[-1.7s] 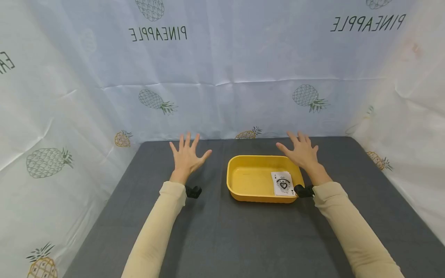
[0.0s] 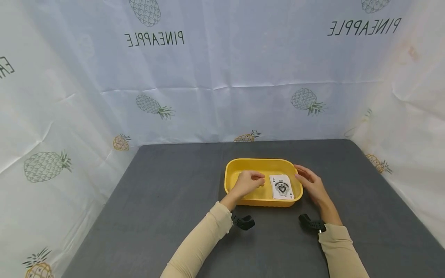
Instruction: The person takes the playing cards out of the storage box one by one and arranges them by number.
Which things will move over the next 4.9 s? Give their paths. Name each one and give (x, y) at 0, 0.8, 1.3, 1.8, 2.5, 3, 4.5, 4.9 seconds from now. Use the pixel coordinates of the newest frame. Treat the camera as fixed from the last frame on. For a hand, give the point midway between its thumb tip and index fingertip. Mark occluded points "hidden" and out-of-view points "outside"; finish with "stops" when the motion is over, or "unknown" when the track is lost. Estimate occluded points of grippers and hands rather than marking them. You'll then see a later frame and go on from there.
ace of spades playing card: (282, 187) (282, 187) (283, 187) (282, 186) (276, 179) (267, 173) (220, 158) (214, 159)
left hand: (266, 181) (275, 189) (279, 189) (277, 188) (271, 180) (262, 173) (212, 159) (206, 161)

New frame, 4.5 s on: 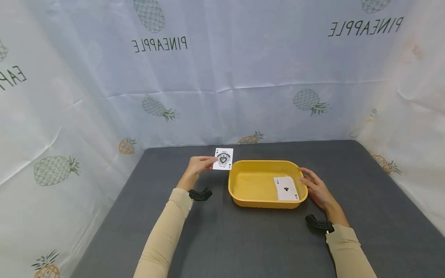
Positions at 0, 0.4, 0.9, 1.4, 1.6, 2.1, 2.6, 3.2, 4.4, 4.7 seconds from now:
ace of spades playing card: (223, 159) (217, 160) (215, 164) stops
left hand: (216, 160) (210, 162) (208, 166) (208, 168) (209, 168) (207, 165) (210, 164) (225, 167) (269, 181) (273, 185)

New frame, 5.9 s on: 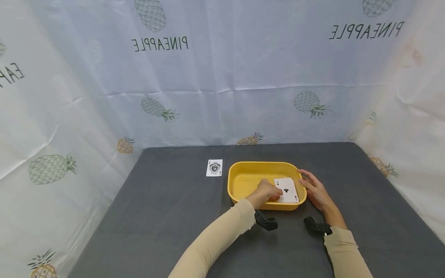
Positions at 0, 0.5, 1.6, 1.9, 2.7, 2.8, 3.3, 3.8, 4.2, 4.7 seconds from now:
ace of clubs playing card: (286, 190) (286, 190) (284, 187) (282, 185) (255, 170) (251, 169) (234, 161) (207, 155) (197, 158) (194, 164)
left hand: (281, 195) (280, 194) (279, 191) (276, 189) (247, 171) (242, 170) (225, 164) (198, 159) (187, 162) (185, 166)

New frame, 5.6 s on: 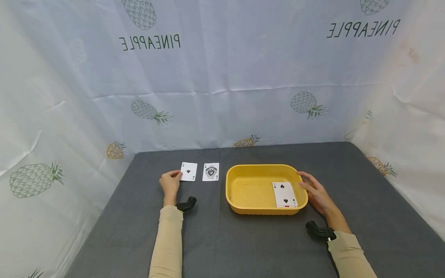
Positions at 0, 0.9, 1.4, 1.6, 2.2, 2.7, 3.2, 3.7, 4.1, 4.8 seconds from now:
left hand: (178, 173) (179, 170) (200, 167) (210, 167) (239, 172) (267, 187) (275, 193) (281, 196) (282, 196) (276, 193)

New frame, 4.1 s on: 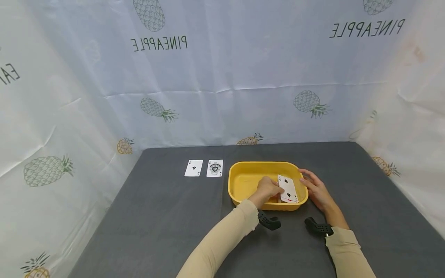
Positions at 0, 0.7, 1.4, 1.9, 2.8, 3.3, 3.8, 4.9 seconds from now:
two of spades playing card: (288, 188) (283, 186) (272, 176) (244, 173) (211, 180) (211, 191) (212, 195) (211, 197)
left hand: (284, 193) (278, 190) (265, 180) (237, 178) (202, 185) (203, 195) (204, 200) (203, 196)

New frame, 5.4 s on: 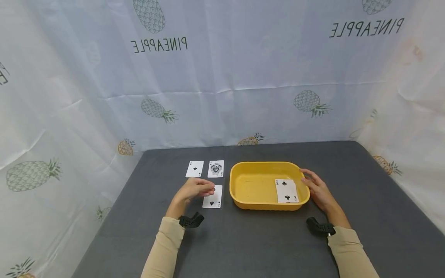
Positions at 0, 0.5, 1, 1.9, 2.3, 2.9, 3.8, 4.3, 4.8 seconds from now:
left hand: (213, 189) (231, 187) (250, 184) (277, 191) (278, 191) (284, 193) (283, 191) (280, 190) (278, 187)

